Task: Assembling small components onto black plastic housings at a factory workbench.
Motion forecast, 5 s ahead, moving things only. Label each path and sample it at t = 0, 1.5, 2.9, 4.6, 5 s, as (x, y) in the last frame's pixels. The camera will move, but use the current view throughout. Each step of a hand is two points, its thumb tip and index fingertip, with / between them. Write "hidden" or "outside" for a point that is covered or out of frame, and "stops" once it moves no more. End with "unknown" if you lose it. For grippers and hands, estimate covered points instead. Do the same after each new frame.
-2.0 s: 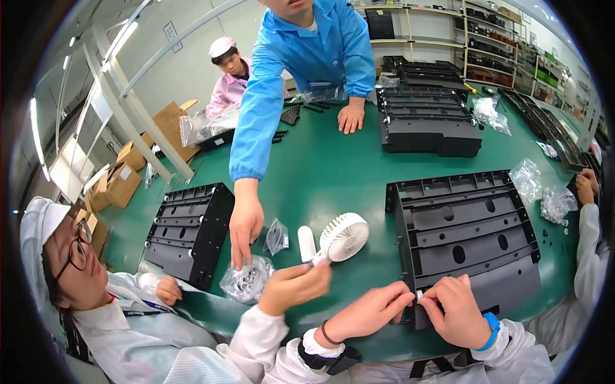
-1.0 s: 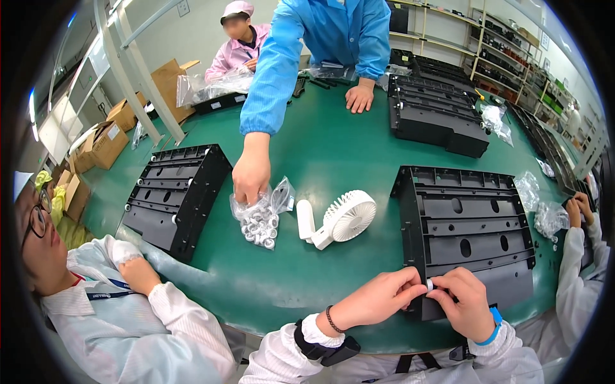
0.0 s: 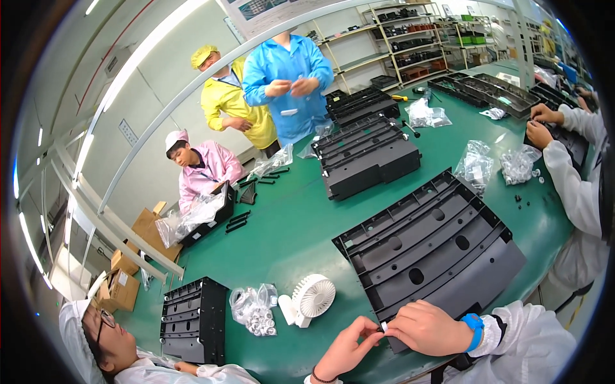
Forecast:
left hand: (380, 334)/(376, 333) (381, 337)/(375, 329) (388, 334)/(382, 332) (384, 333)/(385, 333) (380, 326)/(385, 346)

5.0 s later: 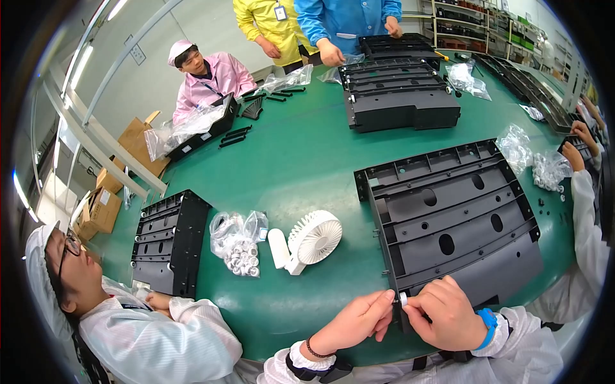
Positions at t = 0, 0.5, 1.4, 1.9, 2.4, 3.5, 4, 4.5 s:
left hand: (389, 293)/(388, 318) (394, 309)/(390, 300) (384, 310)/(381, 306) (386, 313)/(380, 303) (384, 313)/(378, 304) (381, 314)/(382, 304) (385, 314)/(381, 304) (382, 308)/(381, 299)

